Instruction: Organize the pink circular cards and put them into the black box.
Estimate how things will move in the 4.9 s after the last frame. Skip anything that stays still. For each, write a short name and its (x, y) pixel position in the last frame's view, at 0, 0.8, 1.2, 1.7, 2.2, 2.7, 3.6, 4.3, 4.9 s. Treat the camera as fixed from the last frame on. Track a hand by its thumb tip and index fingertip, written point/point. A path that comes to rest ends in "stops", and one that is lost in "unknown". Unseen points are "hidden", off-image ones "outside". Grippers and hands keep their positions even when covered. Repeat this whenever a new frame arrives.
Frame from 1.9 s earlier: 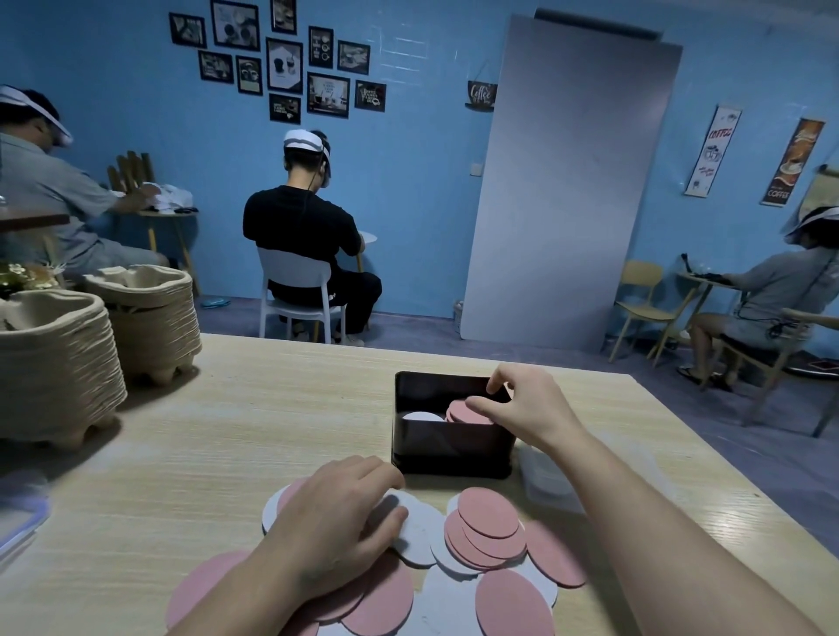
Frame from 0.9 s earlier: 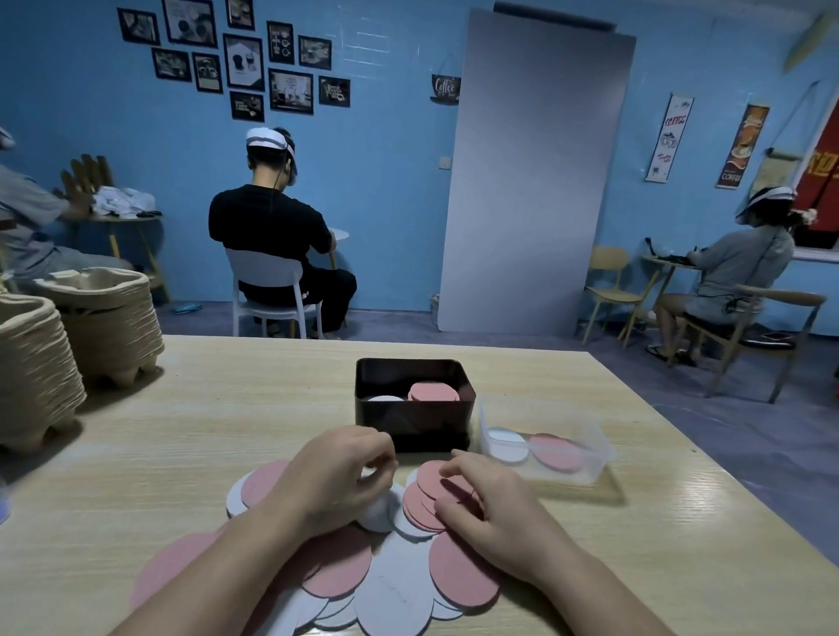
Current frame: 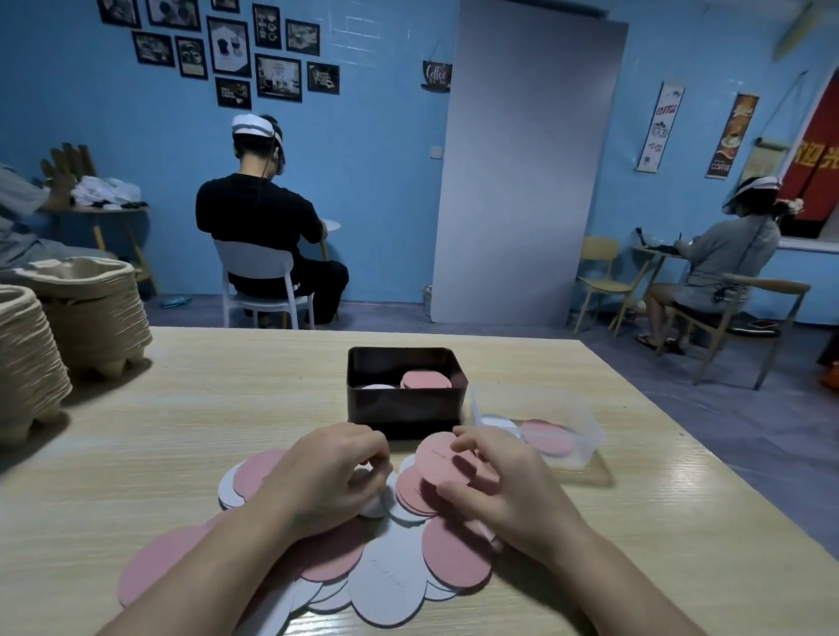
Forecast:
pink circular card: (446, 459) (476, 475) (464, 471) hidden hidden hidden hidden hidden hidden
pink circular card: (422, 490) (423, 478) (415, 456) (435, 464) (439, 461) (448, 467) (456, 464) hidden hidden
pink circular card: hidden hidden hidden hidden hidden (400, 476) (415, 464) (448, 459) (457, 466)
left hand: (384, 465)/(376, 471) (417, 497)/(423, 444) (414, 482)/(411, 432) (424, 500)/(426, 432) (422, 490)/(419, 469) (422, 494)/(424, 455) (420, 495)/(405, 472) (416, 480)/(425, 463) (432, 516)/(429, 450)
right hand: (442, 487)/(451, 453) (472, 505)/(488, 475) (453, 504)/(464, 456) (435, 500)/(450, 450) (437, 500)/(452, 468) (439, 502)/(458, 479) (441, 499)/(454, 465) (442, 497)/(467, 475) (451, 498)/(476, 480)

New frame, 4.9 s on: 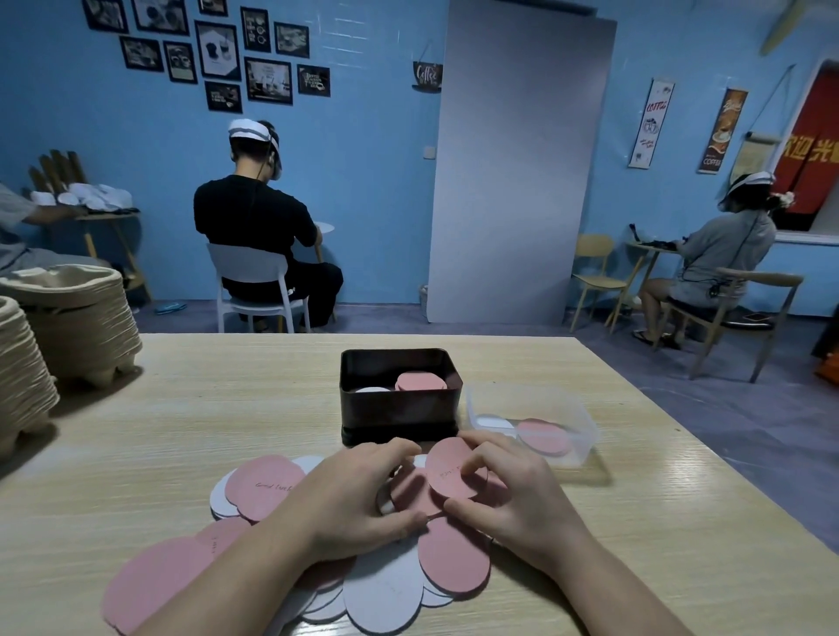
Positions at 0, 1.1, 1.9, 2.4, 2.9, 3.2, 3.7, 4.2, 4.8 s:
pink circular card: (414, 492) (431, 461) (434, 462) (354, 443) (359, 459) (358, 462) hidden hidden hidden
pink circular card: (267, 488) (267, 488) (267, 488) (267, 488) (256, 488) (272, 469) (349, 441) (366, 440) (364, 454)
left hand: (428, 520)/(425, 453) (429, 496)/(420, 460) (416, 488)/(415, 454) (286, 456)/(294, 429) (273, 509)/(279, 459) (293, 497)/(290, 441) (362, 473)/(359, 407) (339, 462)/(343, 418) (347, 484)/(352, 437)
right hand: (447, 501)/(473, 482) (437, 499)/(454, 475) (427, 499)/(449, 473) (345, 476)/(367, 445) (353, 493)/(367, 456) (351, 500)/(367, 460) (361, 474)/(371, 445) (359, 480)/(383, 450) (360, 489)/(381, 461)

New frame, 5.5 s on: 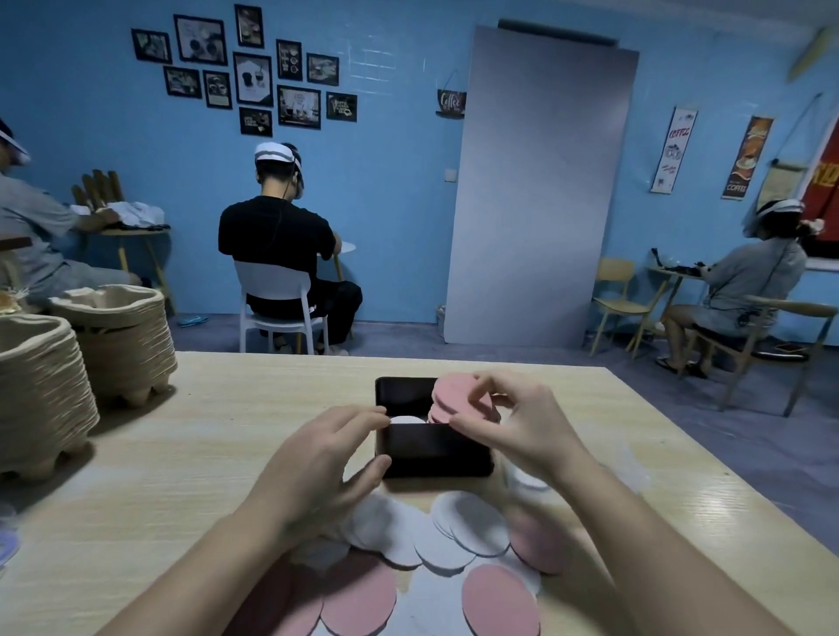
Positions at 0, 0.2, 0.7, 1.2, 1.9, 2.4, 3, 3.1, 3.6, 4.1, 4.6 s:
pink circular card: (461, 393) (466, 384) (456, 399) (455, 412) stops
pink circular card: hidden hidden hidden (305, 518) (289, 520) (291, 518) (311, 498) (323, 505) (360, 523) (364, 509) (367, 506)
pink circular card: (357, 595) (357, 595) (357, 595) (357, 595) (357, 595) (358, 598) (376, 531) (377, 522) hidden hidden hidden
left hand: (384, 458)/(388, 424) (388, 474)/(393, 421) (388, 477)/(396, 418) (340, 455)/(344, 441) (296, 543)/(303, 492) (294, 536)/(299, 489) (316, 521)/(312, 479) (329, 528)/(323, 483) (368, 564)/(359, 492) (355, 540)/(347, 498) (354, 535)/(350, 491)
right hand: (456, 420)/(477, 407) (459, 403)/(479, 393) (447, 408)/(469, 399) (463, 396)/(469, 399) (360, 555)/(366, 539) outside/(360, 573) (380, 563)/(384, 521) (375, 555)/(385, 511) (363, 556)/(376, 503) (365, 544)/(377, 503) (366, 542)/(377, 507)

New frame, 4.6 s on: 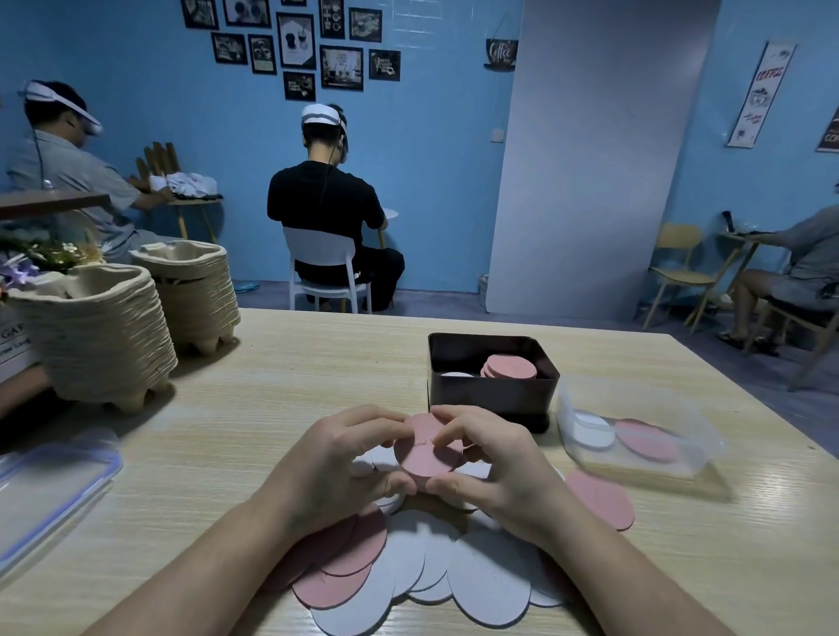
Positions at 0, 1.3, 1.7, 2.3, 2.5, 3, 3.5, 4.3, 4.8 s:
pink circular card: (427, 447) (385, 510) (387, 521) hidden hidden hidden hidden hidden hidden
pink circular card: hidden (280, 541) (282, 520) (372, 498) (379, 497) (391, 507) (390, 514) (390, 515) (399, 505)
pink circular card: hidden hidden hidden hidden hidden hidden hidden (259, 543) (336, 521)
left hand: (415, 473)/(409, 434) (289, 588)/(293, 487) (294, 561)/(292, 478) (366, 561)/(355, 464) (351, 542)/(344, 515) (364, 549)/(366, 517) (356, 547)/(363, 498) (265, 572)/(269, 492) (346, 563)/(340, 491)
right hand: (427, 481)/(437, 449) (377, 560)/(395, 523) (376, 575)/(390, 522) (394, 544)/(396, 519) (400, 542)/(404, 520) (384, 566)/(400, 530) (377, 575)/(405, 535) (381, 583)/(404, 535) (384, 569)/(396, 510)

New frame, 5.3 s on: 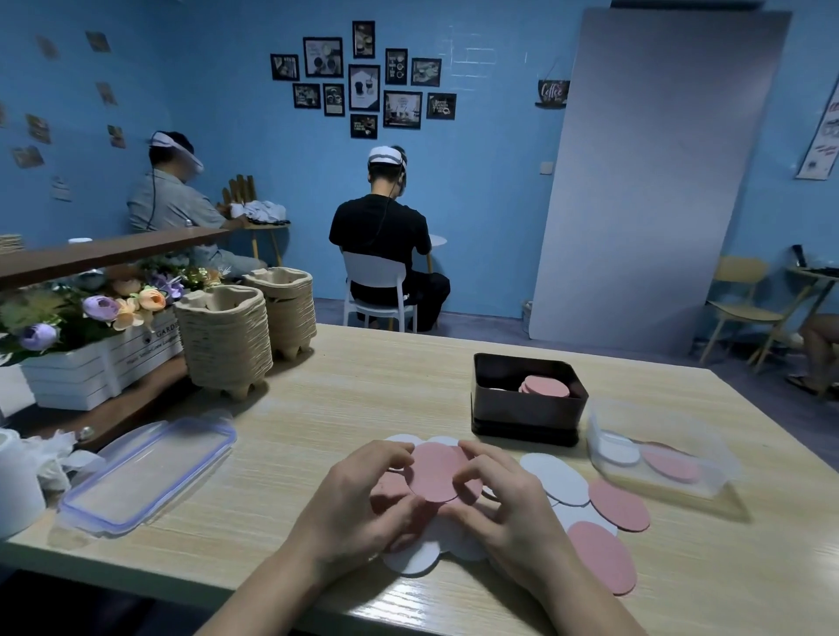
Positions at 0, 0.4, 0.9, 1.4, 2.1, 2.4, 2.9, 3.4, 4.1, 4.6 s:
pink circular card: (437, 471) (446, 483) (442, 480) (497, 433) (550, 369) (543, 380) stops
pink circular card: (385, 496) (385, 496) (385, 496) (385, 496) (385, 496) (385, 496) (385, 496) (385, 496) (379, 493) (369, 486)
left hand: (417, 497)/(411, 467) (427, 505)/(425, 490) (425, 506)/(419, 487) (463, 450)/(465, 422) (483, 429)/(486, 391) (485, 430)/(487, 395) (418, 440)/(417, 444) (372, 519)/(381, 459) (376, 515)/(382, 464) (370, 504)/(370, 468)
right hand: (452, 507)/(462, 495) (439, 520)/(459, 502) (437, 514)/(457, 497) (491, 461)/(510, 447) (539, 379)/(564, 377) (534, 380)/(560, 378) (541, 384)/(547, 391) (434, 495)/(437, 474) (419, 521)/(421, 492) (416, 526)/(420, 498)

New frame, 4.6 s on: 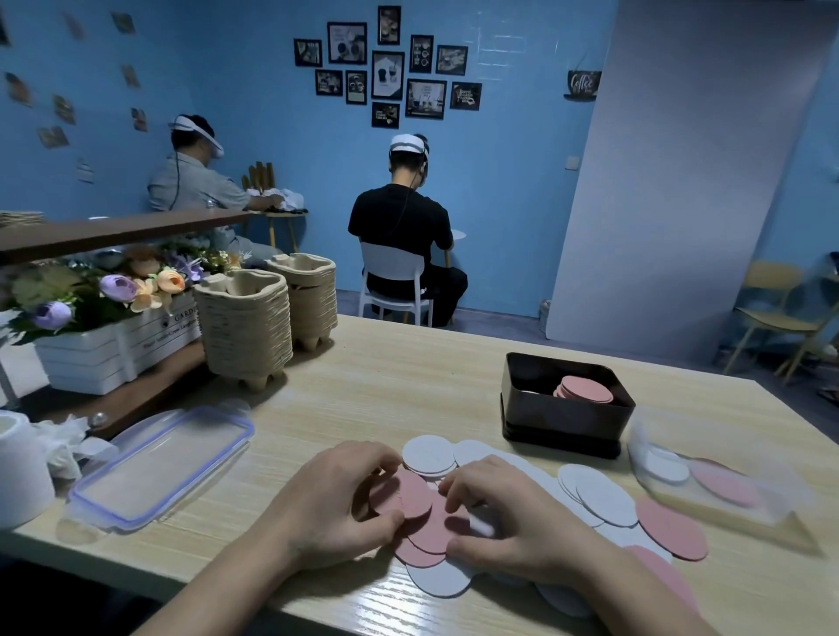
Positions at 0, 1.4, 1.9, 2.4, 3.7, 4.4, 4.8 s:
pink circular card: (400, 494) (460, 478) (460, 484) (469, 480) hidden hidden hidden
pink circular card: (419, 548) (419, 548) (419, 548) (427, 536) (473, 462) (478, 462) (506, 467)
left hand: (400, 514)/(399, 474) (446, 508)/(454, 453) (450, 511)/(452, 457) (426, 547)/(428, 480) (465, 496)/(454, 437) (465, 492)/(466, 438) (491, 496)/(489, 439)
right hand: (450, 541)/(455, 510) (471, 503)/(484, 478) (462, 519)/(477, 486) (470, 511)/(485, 483) (481, 492)/(490, 479) (476, 488)/(493, 476) (497, 494)/(509, 464)

